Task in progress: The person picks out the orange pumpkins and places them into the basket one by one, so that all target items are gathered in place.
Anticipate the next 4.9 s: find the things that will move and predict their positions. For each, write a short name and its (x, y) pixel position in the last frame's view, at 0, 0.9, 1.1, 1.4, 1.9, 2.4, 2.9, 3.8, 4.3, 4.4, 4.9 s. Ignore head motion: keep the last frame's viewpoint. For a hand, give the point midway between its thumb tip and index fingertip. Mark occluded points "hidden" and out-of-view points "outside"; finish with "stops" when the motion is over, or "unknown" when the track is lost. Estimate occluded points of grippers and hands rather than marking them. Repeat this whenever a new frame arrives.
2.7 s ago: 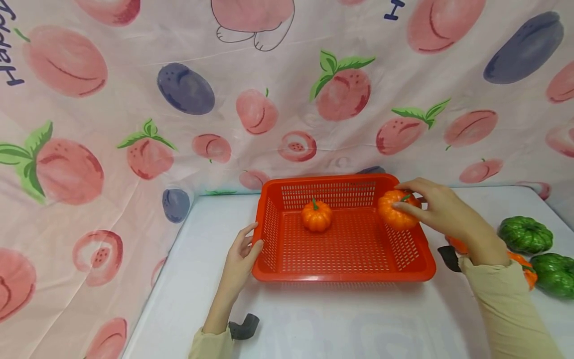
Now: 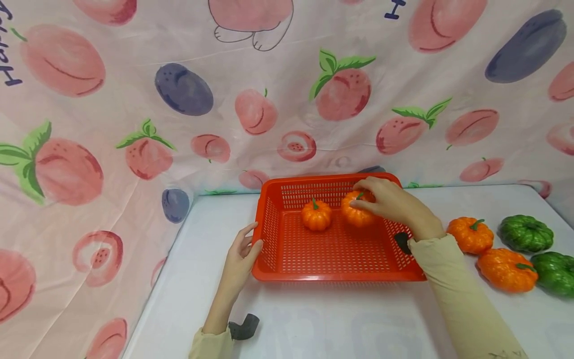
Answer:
right hand: (353, 199) (346, 201) (345, 202) (344, 202) (342, 206) (341, 207) (343, 205) (352, 201) (363, 199) (364, 199) (374, 200)

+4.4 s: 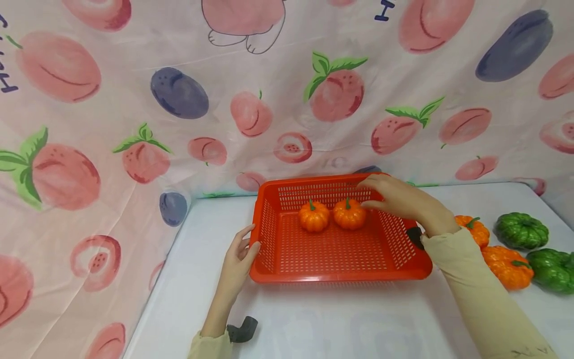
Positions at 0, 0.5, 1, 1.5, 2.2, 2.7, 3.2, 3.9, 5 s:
right hand: (360, 199) (370, 199) (380, 200) (392, 202) (406, 205) (414, 207) (424, 211) (433, 216) (448, 223)

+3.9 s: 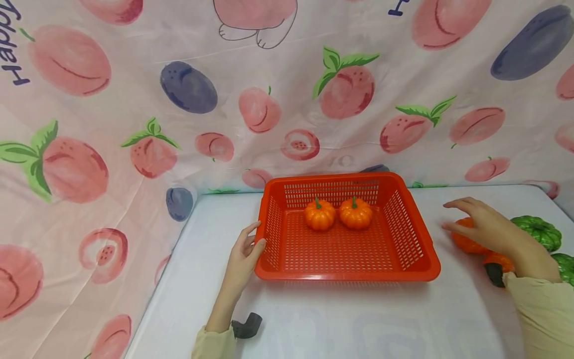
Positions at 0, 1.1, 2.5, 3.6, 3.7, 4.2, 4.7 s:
small orange pumpkin: (473, 235) (473, 235) (469, 232) (456, 221) (455, 220) (449, 217) (445, 213)
right hand: (442, 217) (457, 225) (458, 228) (445, 219) (444, 218) (438, 215) (433, 213)

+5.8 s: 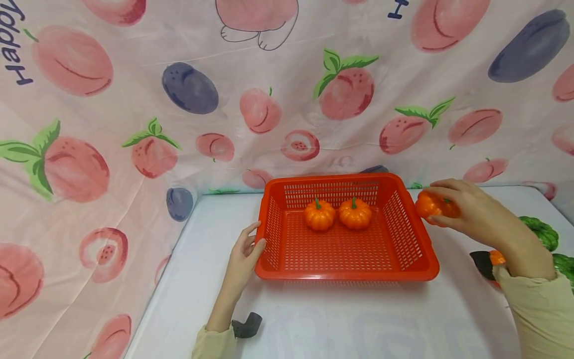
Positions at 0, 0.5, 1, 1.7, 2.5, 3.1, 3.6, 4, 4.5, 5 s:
small orange pumpkin: (437, 205) (430, 204) (422, 203) (407, 204) (385, 211) (368, 217) (355, 222) (346, 225) (340, 229) (336, 233)
right hand: (426, 209) (420, 208) (412, 208) (400, 207) (377, 214) (360, 220) (347, 226) (339, 228) (332, 230) (329, 233)

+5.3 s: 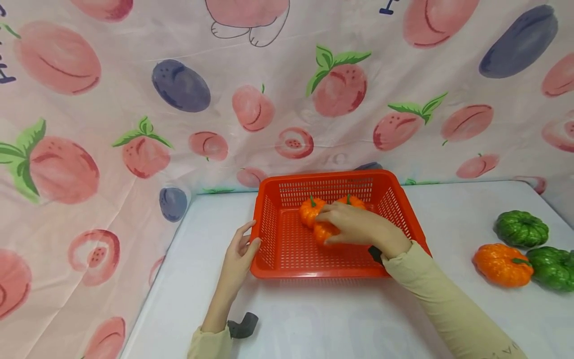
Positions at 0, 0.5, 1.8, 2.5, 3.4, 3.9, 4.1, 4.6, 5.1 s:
small orange pumpkin: (329, 232) (325, 237) (320, 243) stops
right hand: (321, 232) (316, 237) (312, 242) (317, 235) (341, 228) (353, 226) (358, 226) (372, 225) (391, 228)

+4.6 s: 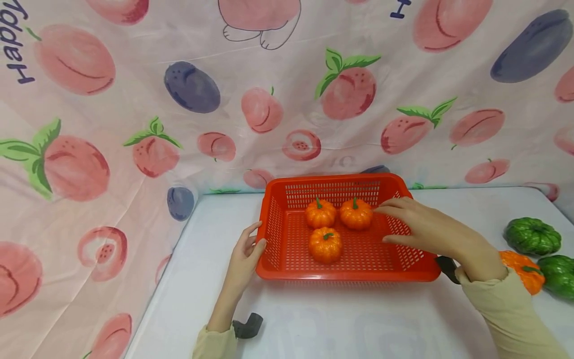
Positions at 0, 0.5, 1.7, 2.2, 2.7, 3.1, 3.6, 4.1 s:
right hand: (380, 228) (399, 232) (429, 238) (439, 240) (450, 244) (461, 252) (469, 258) (472, 263)

